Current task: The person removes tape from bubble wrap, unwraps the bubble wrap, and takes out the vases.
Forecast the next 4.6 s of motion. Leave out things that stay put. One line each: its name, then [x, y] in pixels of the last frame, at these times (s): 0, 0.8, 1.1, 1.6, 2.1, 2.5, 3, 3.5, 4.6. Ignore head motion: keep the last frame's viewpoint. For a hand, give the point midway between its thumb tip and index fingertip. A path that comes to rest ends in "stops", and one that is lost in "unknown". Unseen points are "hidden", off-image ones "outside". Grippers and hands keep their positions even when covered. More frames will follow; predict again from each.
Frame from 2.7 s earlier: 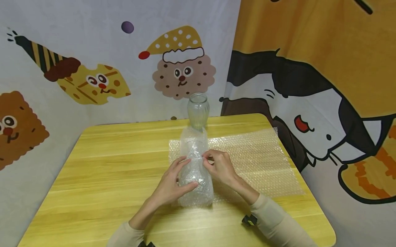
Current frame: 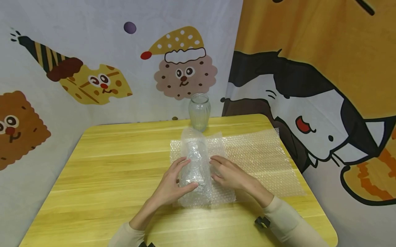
clear bubble wrap sheet: [203, 169] [202, 170] [201, 169] [201, 170] [201, 170] [200, 170] [200, 170] [197, 170] [191, 170]
wide-bottomed tapered glass vase: [196, 169] [193, 169] [190, 169] [189, 169] [188, 169] [187, 168] [186, 169] [179, 167] [170, 167]
left hand: [195, 173] [191, 173] [184, 173] [179, 173] [191, 166] [197, 169] [193, 170] [182, 170] [159, 169]
right hand: [212, 169] [213, 180] stops

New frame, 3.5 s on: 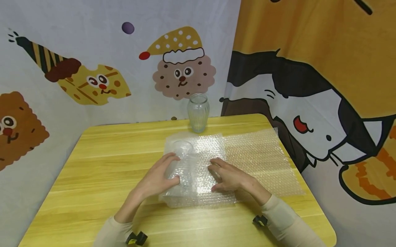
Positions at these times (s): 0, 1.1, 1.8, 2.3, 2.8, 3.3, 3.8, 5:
clear bubble wrap sheet: [196, 170] [190, 170] [189, 170] [188, 170] [186, 170] [183, 170] [180, 170] [176, 172]
wide-bottomed tapered glass vase: [178, 167] [169, 167] stops
left hand: [180, 170] [158, 169] [163, 163] [168, 163] [162, 164] [147, 164] [134, 169] [129, 186]

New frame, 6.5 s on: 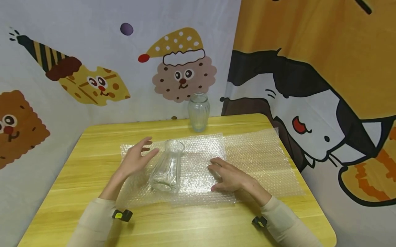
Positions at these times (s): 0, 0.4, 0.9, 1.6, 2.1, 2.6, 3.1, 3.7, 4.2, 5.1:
wide-bottomed tapered glass vase: [168, 166] [168, 166] [168, 166] [167, 166] [167, 166] [166, 166] [163, 165] [160, 161] [159, 152] [161, 128]
left hand: [155, 144] [159, 149] [167, 153] [173, 158] [172, 160] [171, 158] [166, 155] [161, 148] [156, 140] [157, 118]

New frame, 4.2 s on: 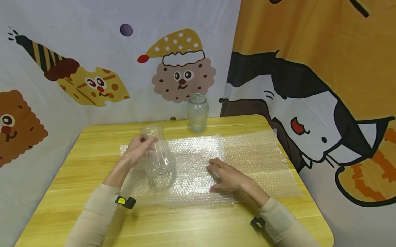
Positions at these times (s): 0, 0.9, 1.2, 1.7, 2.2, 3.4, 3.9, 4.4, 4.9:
wide-bottomed tapered glass vase: [158, 152] [160, 128] [162, 122] [160, 118] [157, 120] stops
left hand: [155, 140] [156, 118] [159, 113] [158, 112] [155, 113] [154, 113] [154, 113] [150, 116] unknown

